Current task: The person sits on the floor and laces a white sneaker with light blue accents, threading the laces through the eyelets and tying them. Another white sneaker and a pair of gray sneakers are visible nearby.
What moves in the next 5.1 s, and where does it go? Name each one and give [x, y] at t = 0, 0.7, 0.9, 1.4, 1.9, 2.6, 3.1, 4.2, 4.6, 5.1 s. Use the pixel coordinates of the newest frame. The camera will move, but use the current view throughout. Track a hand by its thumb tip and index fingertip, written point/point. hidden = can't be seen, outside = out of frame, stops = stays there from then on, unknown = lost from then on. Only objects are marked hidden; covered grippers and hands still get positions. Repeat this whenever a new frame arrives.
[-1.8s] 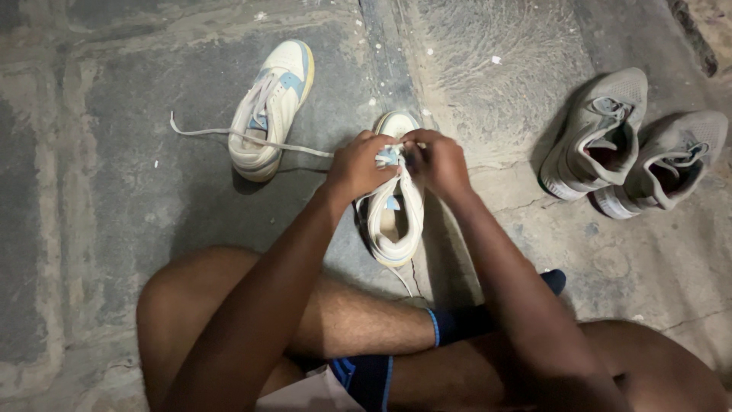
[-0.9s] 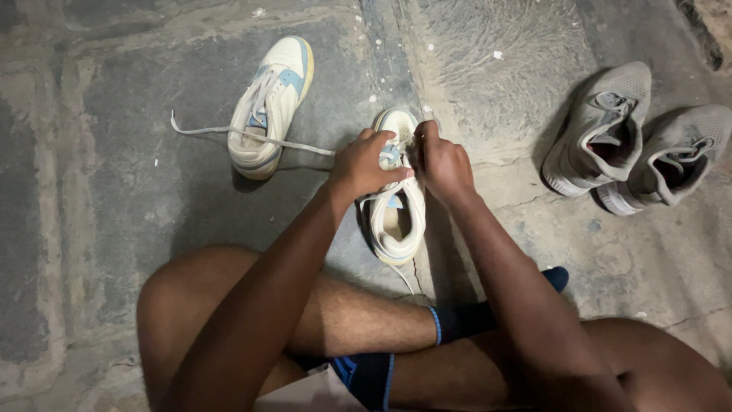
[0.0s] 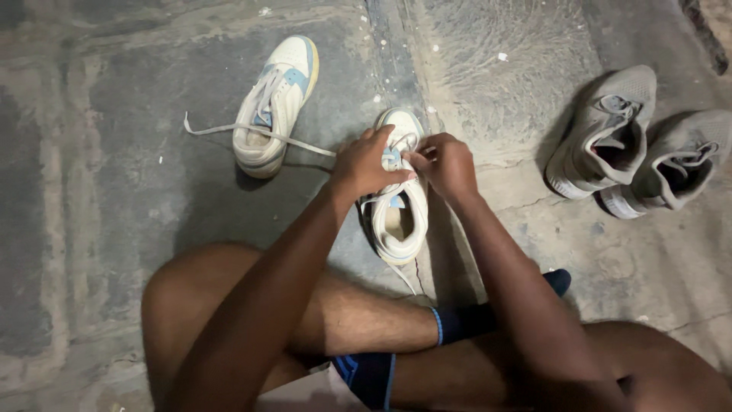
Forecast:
white shoelace: [403, 149] [403, 146] [398, 145] [403, 149] [395, 146] [397, 152] [400, 154] [378, 162] [397, 153] [399, 150]
left hand: [409, 179]/[389, 125] [404, 167]/[389, 131] [397, 171]/[389, 127] [396, 167]/[384, 120] [397, 168]/[384, 118] [394, 182]/[380, 173] [394, 197]/[381, 195] [387, 191]/[358, 175] [393, 196]/[394, 137] [381, 170]/[382, 138]
right hand: [407, 151]/[419, 147] [413, 151]/[415, 148] [400, 157]/[400, 148] [415, 159]/[419, 148] [401, 160]/[397, 149] [401, 193]/[416, 136] [413, 184]/[435, 132] [384, 162]/[385, 155] [404, 151]/[410, 145] [409, 147]/[414, 143]

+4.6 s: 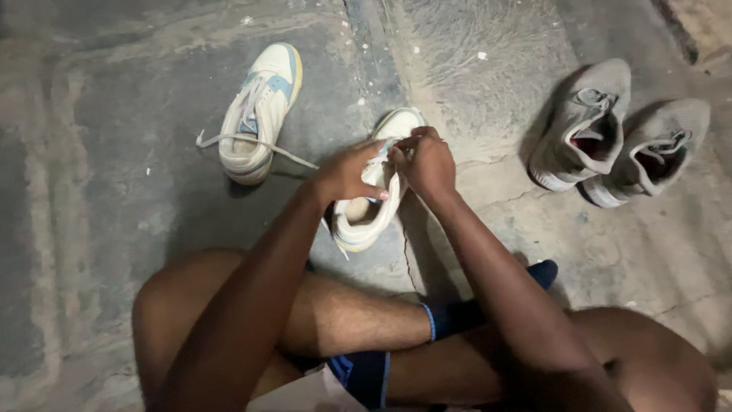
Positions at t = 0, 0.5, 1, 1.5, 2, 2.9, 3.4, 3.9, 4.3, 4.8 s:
white shoelace: [385, 154] [388, 152] [389, 152] [386, 153] [381, 163] [425, 136] [395, 226] [432, 198] [627, 327] [573, 399]
left hand: [384, 197]/[382, 139] [371, 172]/[371, 141] [374, 173]/[375, 147] [380, 161]/[372, 157] [384, 159]/[386, 164] [352, 128]/[351, 129] [436, 280]/[463, 234] [433, 187]/[442, 144] outside/[588, 347] outside/[581, 386]
right hand: [393, 153]/[398, 147] [397, 149]/[402, 145] [409, 151]/[412, 147] [386, 193]/[418, 135] [390, 190]/[400, 133] [550, 47]/[537, 33] [546, 169]/[505, 75] [612, 140]/[581, 26] [536, 323]/[487, 176] [447, 371]/[435, 262]

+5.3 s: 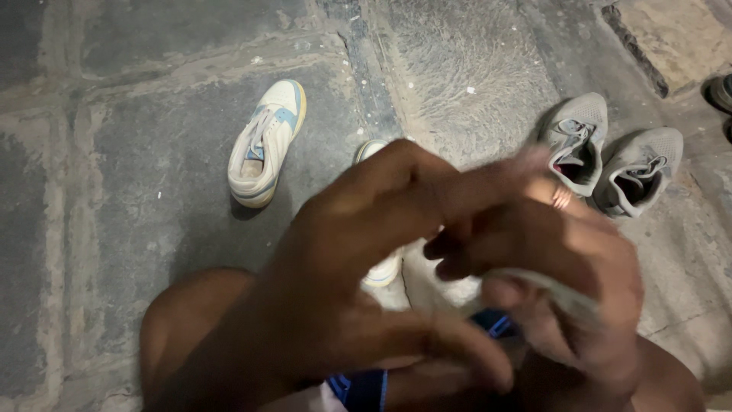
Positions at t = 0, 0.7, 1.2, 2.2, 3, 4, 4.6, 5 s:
white sneaker with light blue accents: [383, 265] [383, 265] [383, 265] [383, 265] [382, 197] [391, 194] [391, 196] [383, 198]
white shoelace: [543, 288] [585, 294] [582, 292] [372, 186] [380, 193] [379, 191] [376, 187] [366, 186]
left hand: [502, 393]/[508, 195] [453, 259]/[475, 250] [446, 259]/[464, 251] [314, 116]/[312, 107] [376, 174]/[379, 172] [381, 176]/[383, 176] [375, 166]/[369, 153] [358, 201]/[345, 178]
right hand: [494, 278]/[464, 270] [538, 285]/[479, 259] [533, 288]/[474, 256] [400, 155]/[398, 145] [374, 214]/[393, 198] [372, 216]/[396, 213] [376, 216]/[397, 215] [381, 213]/[392, 205]

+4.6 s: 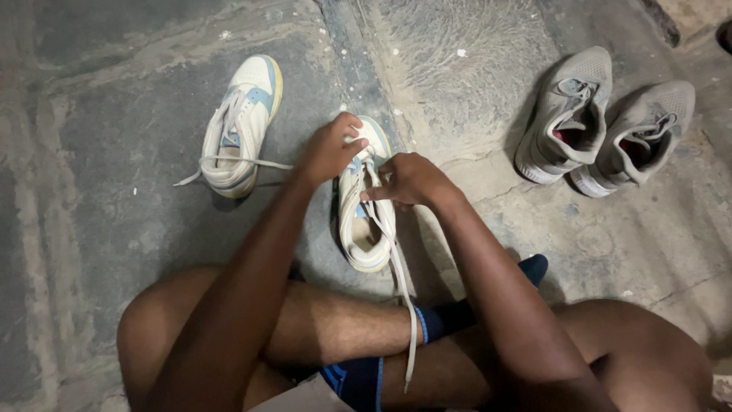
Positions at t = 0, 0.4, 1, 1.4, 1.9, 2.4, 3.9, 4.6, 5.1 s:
white shoelace: [364, 167] [353, 166] [360, 164] [359, 165] [371, 162] [372, 167] [324, 156] [279, 122] [275, 127]
left hand: [363, 142]/[356, 128] [347, 182]/[331, 156] [354, 193]/[343, 175] [361, 188]/[345, 172] [350, 178]/[340, 181] [360, 175]/[364, 168] [291, 132]/[298, 164] [12, 170]/[166, 211] outside/[67, 74]
right hand: [364, 199]/[388, 196] [372, 194]/[382, 184] [371, 164]/[373, 154] [368, 168]/[367, 159] [390, 164]/[398, 161] [369, 193]/[395, 153] [375, 185]/[396, 148] [367, 160]/[368, 152] [376, 190]/[381, 169]

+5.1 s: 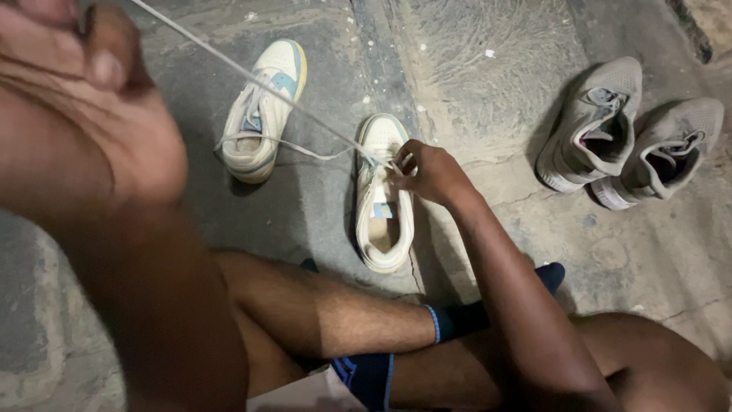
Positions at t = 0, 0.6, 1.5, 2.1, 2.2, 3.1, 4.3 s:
white shoelace: [309, 114] [303, 115] [389, 115] [388, 109] [380, 116] [368, 129] [369, 137]
left hand: [16, 33]/[104, 48] [9, 41]/[62, 41] [385, 116]/[387, 125] [362, 68]/[375, 63] [363, 66]/[374, 65] [359, 57]/outside [373, 74]/[369, 21]
right hand: [395, 183]/[400, 163] [393, 157]/[388, 148] [404, 119]/[408, 109] [391, 125]/[393, 114] [384, 132]/[371, 124] [375, 158]/[376, 154] [379, 177]/[379, 167]

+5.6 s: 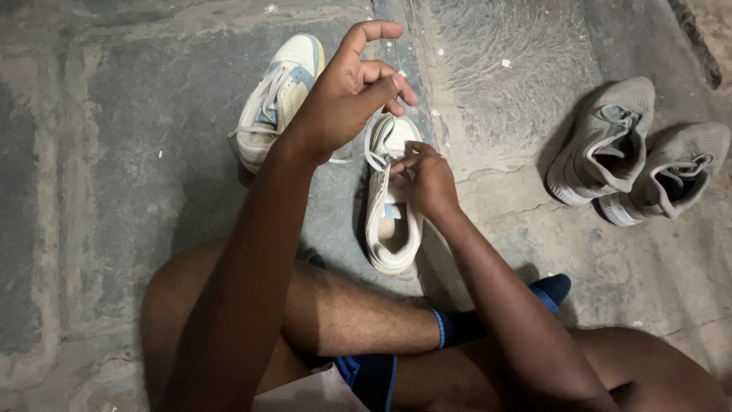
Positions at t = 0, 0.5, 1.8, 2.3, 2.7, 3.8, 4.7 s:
white shoelace: [376, 149] [387, 148] [393, 153] [394, 157] [391, 159] [458, 139] [481, 146]
left hand: [394, 82]/[399, 32] [402, 90]/[401, 36] [407, 97]/[403, 48] [409, 105]/[404, 60] [408, 108]/[402, 62] [389, 153]/[372, 131] [383, 182]/[382, 132]
right hand: [394, 182]/[392, 170] [402, 170]/[408, 163] [411, 167]/[415, 170] [411, 172]/[415, 163] [397, 185]/[404, 171] [559, 99]/[553, 108] [641, 114]/[617, 132]

